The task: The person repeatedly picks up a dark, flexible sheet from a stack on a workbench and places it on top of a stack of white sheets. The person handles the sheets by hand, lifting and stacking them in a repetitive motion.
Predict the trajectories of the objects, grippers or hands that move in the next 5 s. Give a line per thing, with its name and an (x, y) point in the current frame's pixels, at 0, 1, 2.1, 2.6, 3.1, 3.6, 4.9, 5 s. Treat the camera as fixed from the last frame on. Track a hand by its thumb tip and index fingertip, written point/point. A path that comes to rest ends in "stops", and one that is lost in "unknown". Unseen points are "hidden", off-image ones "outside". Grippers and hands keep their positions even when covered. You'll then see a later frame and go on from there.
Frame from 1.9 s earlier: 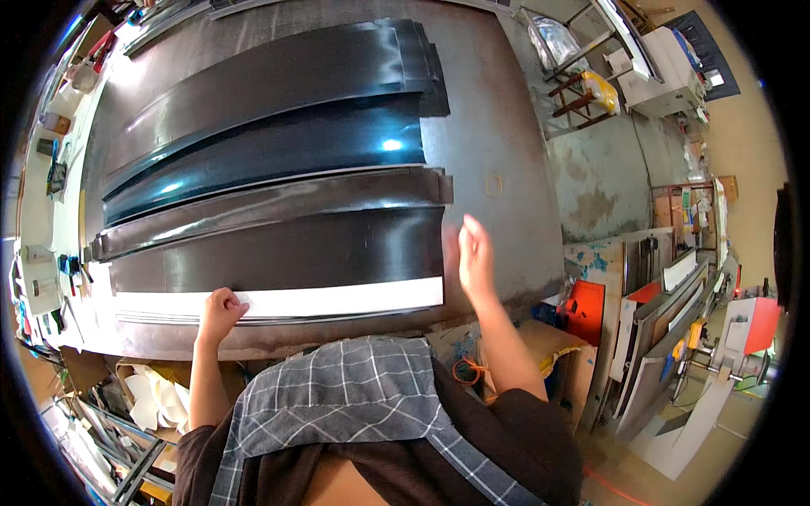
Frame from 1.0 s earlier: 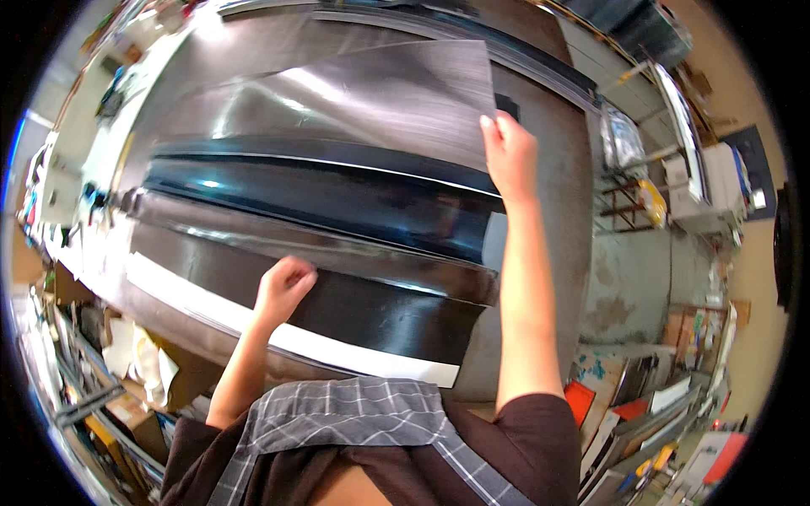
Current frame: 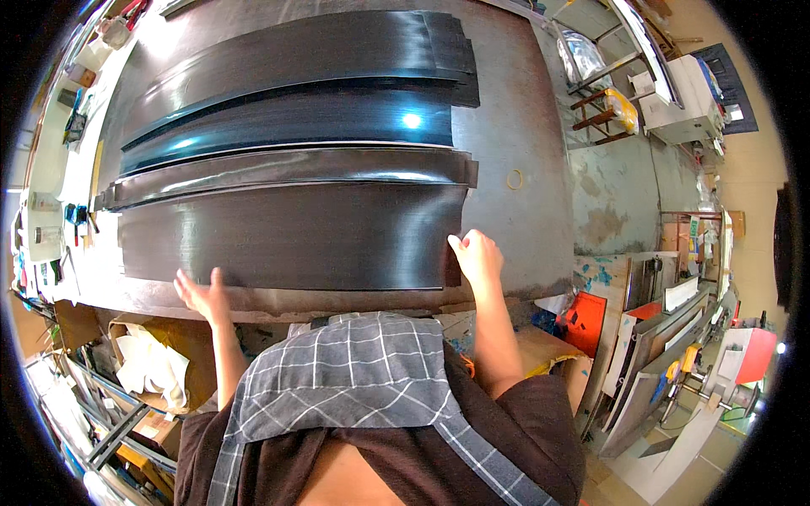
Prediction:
wide dark flexible sheet: (297, 237) (293, 212) stops
narrow white-backed dark strip: (285, 166) (261, 181) (217, 232) (205, 250) (207, 250) (203, 250) (255, 256) (253, 256)
left hand: (210, 273)/(176, 269) (220, 214)/(246, 200) (193, 262)/(174, 247) (187, 264)/(162, 254) (182, 263)/(162, 254) (153, 256)/(144, 250) stops
right hand: (453, 236)/(468, 244) (472, 240)/(471, 234) (261, 233)/(264, 228) (247, 247)/(251, 246) (249, 246)/(251, 245) (248, 244)/(251, 245) (354, 260)/(370, 258) (354, 261)/(369, 259)

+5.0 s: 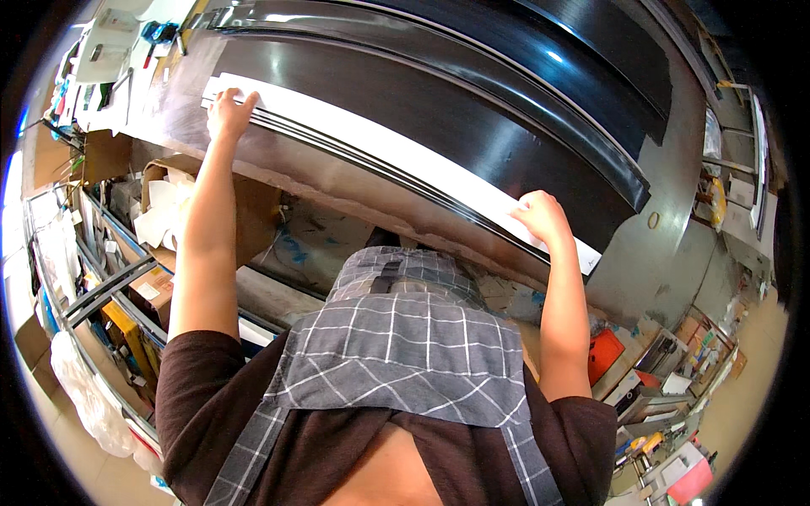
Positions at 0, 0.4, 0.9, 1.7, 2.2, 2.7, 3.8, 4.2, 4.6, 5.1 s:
narrow white-backed dark strip: (405, 154) (411, 157) (441, 173) (463, 185) (461, 185) (444, 181) (403, 190) (403, 190) (403, 190) hidden
wide dark flexible sheet: outside outside outside outside outside outside outside outside (548, 35) (406, 152)
left hand: (254, 95)/(235, 91) (357, 131)/(350, 128) (365, 147)/(347, 130) (359, 142)/(338, 125) (357, 141)/(334, 125) (372, 128)/(354, 116) (391, 109)/(389, 75) (388, 116)/(383, 87) (430, 23)/(448, 32) (277, 125)/(275, 117)
right hand: (511, 214)/(524, 219) (498, 206)/(512, 208) (571, 257)/(576, 257) (576, 257)/(579, 261) (580, 257)/(591, 255) (565, 263)/(597, 254) (664, 77)/(651, 73) (652, 54)/(650, 66) (729, 193)/(725, 181) (581, 232)/(583, 249)

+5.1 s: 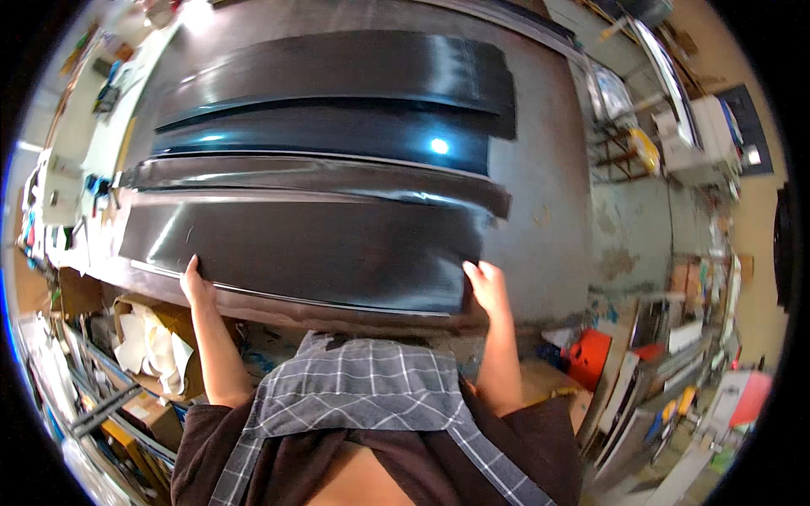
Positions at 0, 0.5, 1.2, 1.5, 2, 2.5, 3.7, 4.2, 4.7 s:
wide dark flexible sheet: (308, 250) (312, 216) stops
narrow white-backed dark strip: (310, 175) (310, 175) (307, 223) (323, 239) (268, 243) (239, 248) (241, 249) (253, 253) (263, 256)
left hand: (195, 256)/(193, 249) (309, 276)/(288, 243) (235, 210)/(255, 196) (229, 206)/(229, 196) (191, 253)/(174, 248) (211, 256)/(179, 244) (176, 247)/(163, 240) stops
right hand: (466, 264)/(479, 278) (498, 206)/(511, 206) (512, 297)/(517, 273) (517, 263)/(536, 238) (291, 246)/(293, 242) (275, 246)/(277, 245) (271, 248)/(277, 246) (331, 264)/(346, 264) (334, 267)/(349, 264)

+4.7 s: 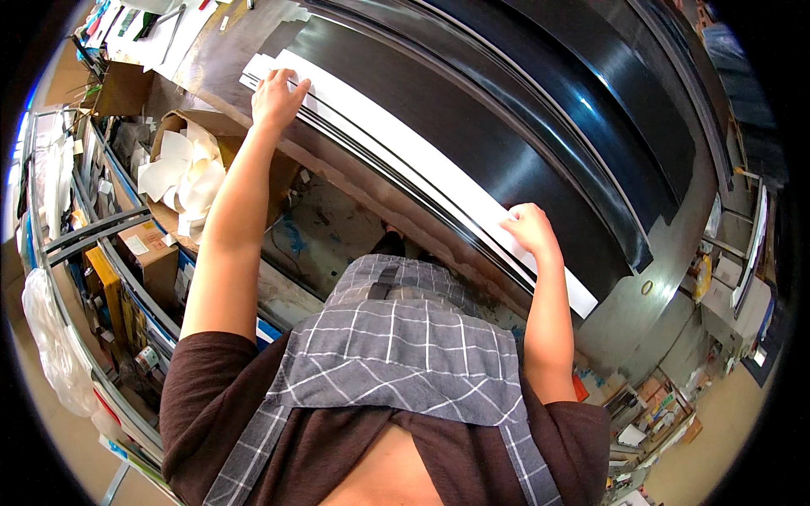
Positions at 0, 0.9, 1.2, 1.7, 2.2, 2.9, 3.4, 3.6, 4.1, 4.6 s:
narrow white-backed dark strip: (433, 166) (432, 168) (439, 176) (470, 202) (478, 209) (496, 225) (485, 221) (476, 219) stops
left hand: (307, 83)/(291, 75) (296, 88)/(281, 74) (414, 161)/(404, 153) (404, 168)/(391, 150) (399, 162)/(384, 145) (535, 274)/(521, 257) (525, 273)/(513, 261) (526, 259)/(517, 251) (513, 198)/(506, 197) (522, 195)/(517, 193)
right hand: (501, 223)/(514, 229) (489, 215)/(499, 218) (484, 210)/(491, 211) (566, 296)/(571, 299) (565, 296)/(573, 298) (562, 293)/(570, 297) (614, 281)/(607, 285) (672, 228)/(659, 216) (678, 158)/(662, 154) (681, 156)/(669, 155)

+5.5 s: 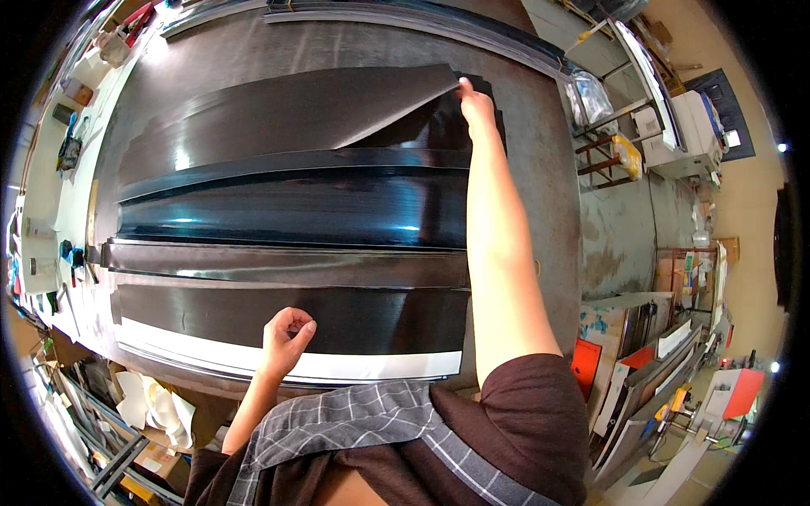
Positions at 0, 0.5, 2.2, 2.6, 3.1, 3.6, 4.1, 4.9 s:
wide dark flexible sheet: (297, 111) (322, 107) (293, 260) stops
narrow white-backed dark strip: (285, 266) (285, 266) (285, 266) (271, 275) (286, 326) (244, 318) (230, 317) (232, 319)
left hand: (313, 325)/(308, 324) (265, 236)/(285, 236) (312, 347)/(290, 322) (290, 315)/(282, 295) (196, 311)/(196, 290) (174, 331)/(163, 325) (184, 331)/(160, 322) (172, 330)/(154, 322)
right hand: (458, 78)/(458, 95) (491, 138)/(486, 131) (465, 230)/(459, 231) (445, 325)/(444, 314) (482, 334)/(493, 315) (270, 323)/(275, 320) (254, 326)/(260, 323) (256, 328)/(262, 323)

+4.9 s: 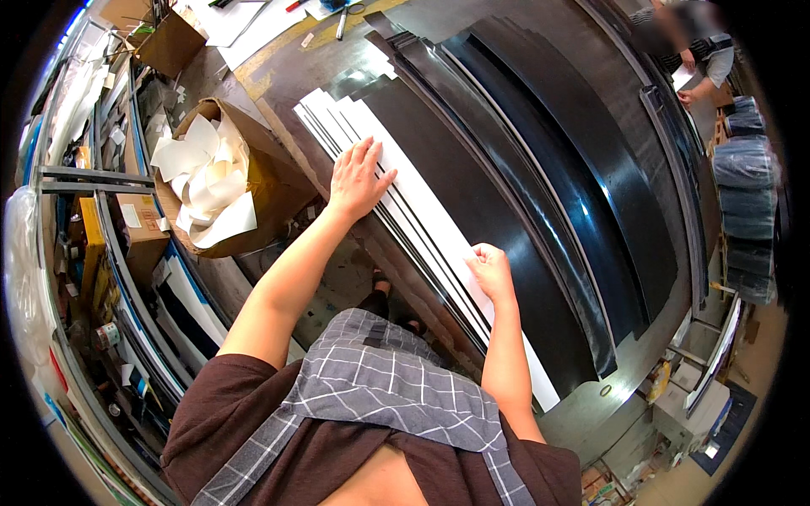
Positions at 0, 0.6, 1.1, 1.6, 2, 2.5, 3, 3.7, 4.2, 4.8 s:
narrow white-backed dark strip: (443, 225) (450, 237) (454, 255) (462, 265) (474, 281) (490, 307) (494, 314) (501, 321) stops
wide dark flexible sheet: (597, 139) (597, 139) (597, 139) (597, 139) (597, 139) (597, 139) (597, 139) (597, 139) (597, 139) (607, 175)
left hand: (391, 171)/(376, 142) (370, 141)/(360, 126) (361, 135)/(349, 116) (363, 135)/(350, 116) (445, 237)/(445, 234) (474, 302)/(468, 290) (469, 296)/(463, 285) (464, 293)/(458, 286) (496, 293)/(491, 291) (555, 290)/(552, 288)
right hand: (465, 257)/(468, 257) (469, 269)/(472, 267) (506, 335)/(513, 342) (507, 333)/(514, 340) (504, 328)/(509, 334) (531, 386)/(535, 385) (535, 388)/(538, 390) (601, 363)/(594, 362) (657, 275)/(648, 272) (678, 286)/(674, 289)

